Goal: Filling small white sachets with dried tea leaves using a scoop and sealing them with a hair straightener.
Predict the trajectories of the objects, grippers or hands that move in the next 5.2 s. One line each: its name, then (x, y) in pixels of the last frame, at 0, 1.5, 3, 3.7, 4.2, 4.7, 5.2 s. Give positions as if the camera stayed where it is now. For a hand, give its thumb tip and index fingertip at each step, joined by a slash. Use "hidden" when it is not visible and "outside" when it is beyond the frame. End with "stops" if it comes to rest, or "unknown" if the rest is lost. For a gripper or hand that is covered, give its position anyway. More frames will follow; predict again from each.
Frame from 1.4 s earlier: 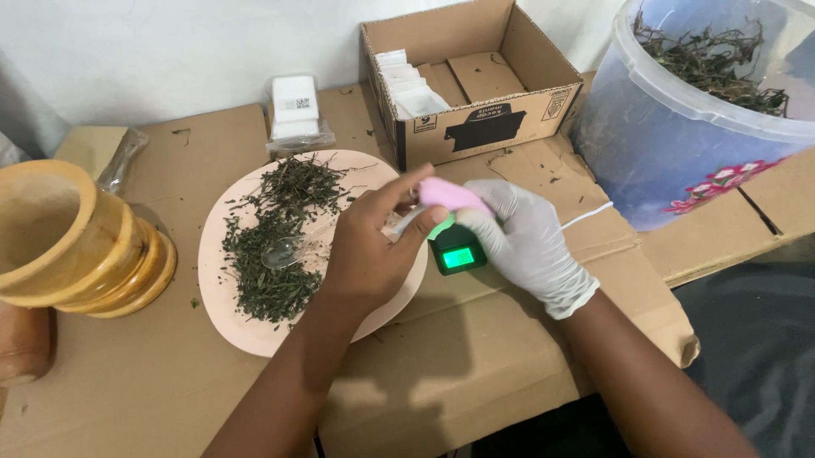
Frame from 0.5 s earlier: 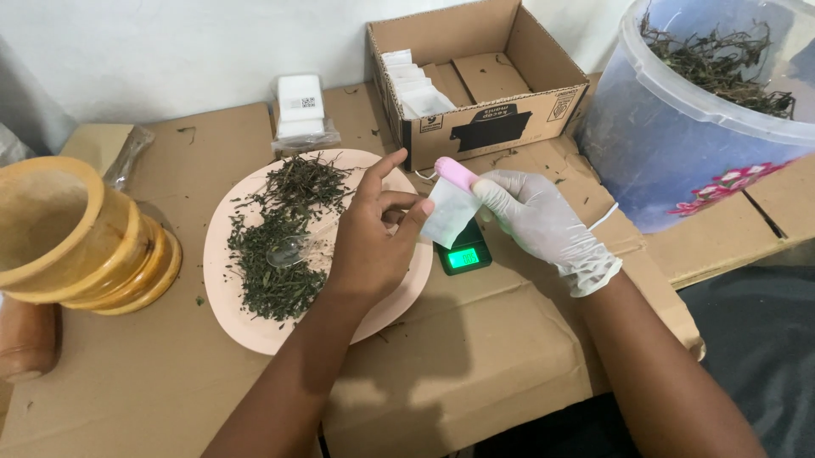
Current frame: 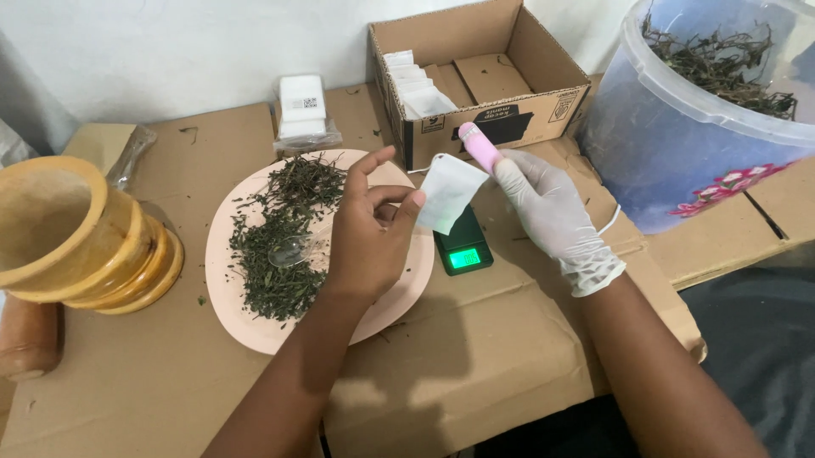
pink hair straightener: (495, 167) (508, 196) stops
filled white sachet: (448, 193) (433, 181) (457, 187) (430, 79) (421, 86) (422, 92) (422, 97)
left hand: (416, 198)/(389, 155) (415, 197)/(415, 180) (437, 223)/(444, 200) (421, 102)/(423, 90) (416, 102)/(419, 98) (362, 83)/(370, 74) (276, 126)/(284, 116)
right hand: (497, 160)/(486, 159) (464, 207)/(451, 177) (474, 184)/(469, 171) (451, 90)/(444, 82) (440, 104)/(429, 106) (386, 91)/(377, 74) (308, 143)/(299, 136)

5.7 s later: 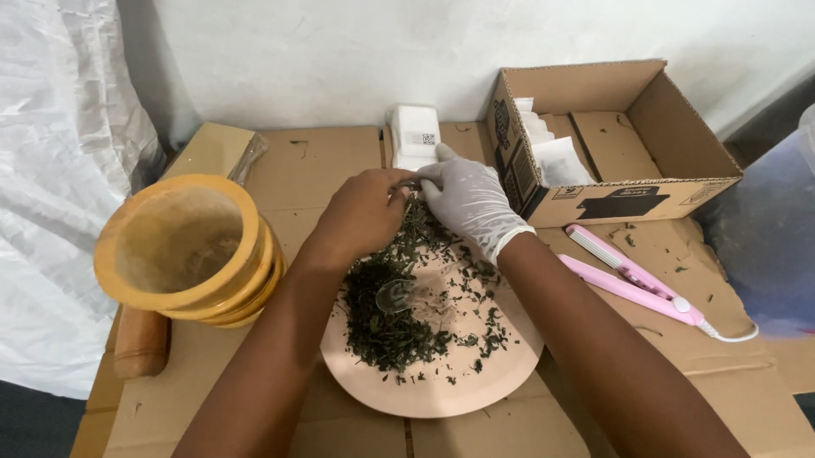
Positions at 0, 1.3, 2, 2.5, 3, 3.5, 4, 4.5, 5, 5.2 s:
plastic pack of white sachets: (415, 141) (401, 216) (392, 215) (384, 213) (382, 209) (380, 208) (387, 213) (386, 213) (375, 211) (359, 202)
empty white sachet: hidden hidden hidden hidden hidden hidden hidden hidden (447, 235) (469, 209)
left hand: (409, 189)/(416, 175) (403, 218)/(385, 197) (401, 223)/(385, 194) (399, 230)/(357, 171) (394, 225)/(351, 169) (390, 222)/(348, 168) (401, 231)/(358, 168) (393, 224)/(357, 175) (373, 207)/(357, 193) (347, 197)/(343, 192)
right hand: (415, 189)/(405, 176) (464, 245)/(476, 232) (463, 249)/(462, 244) (459, 246)/(460, 234) (458, 249)/(458, 233) (460, 245)/(457, 223) (448, 254)/(450, 226) (455, 248)/(456, 233) (457, 246)/(470, 238) (499, 211)/(492, 205)

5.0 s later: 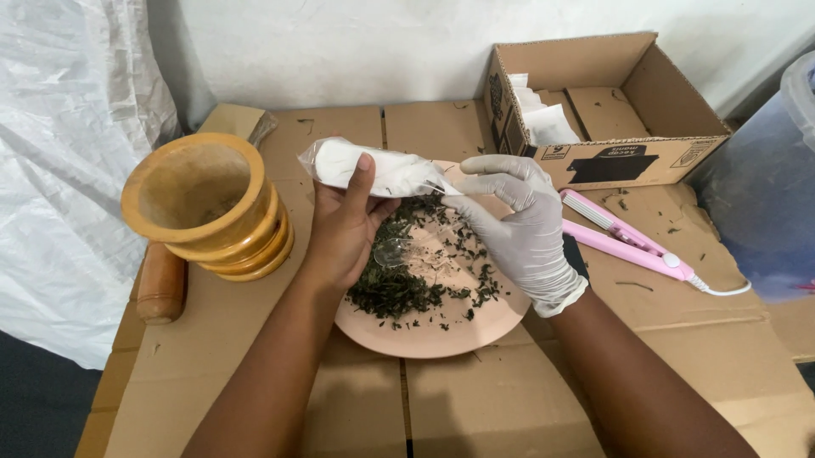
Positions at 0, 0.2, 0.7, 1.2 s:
plastic pack of white sachets: (372, 169) (357, 162) (402, 167) (419, 166)
empty white sachet: (436, 182) (455, 156) (449, 143) (455, 139)
left hand: (365, 152)/(353, 149) (342, 145)/(341, 151) (367, 163)/(397, 162) (381, 189)/(390, 156)
right hand: (445, 192)/(456, 184) (483, 157)/(476, 149) (462, 188)/(459, 151) (447, 194)/(458, 157)

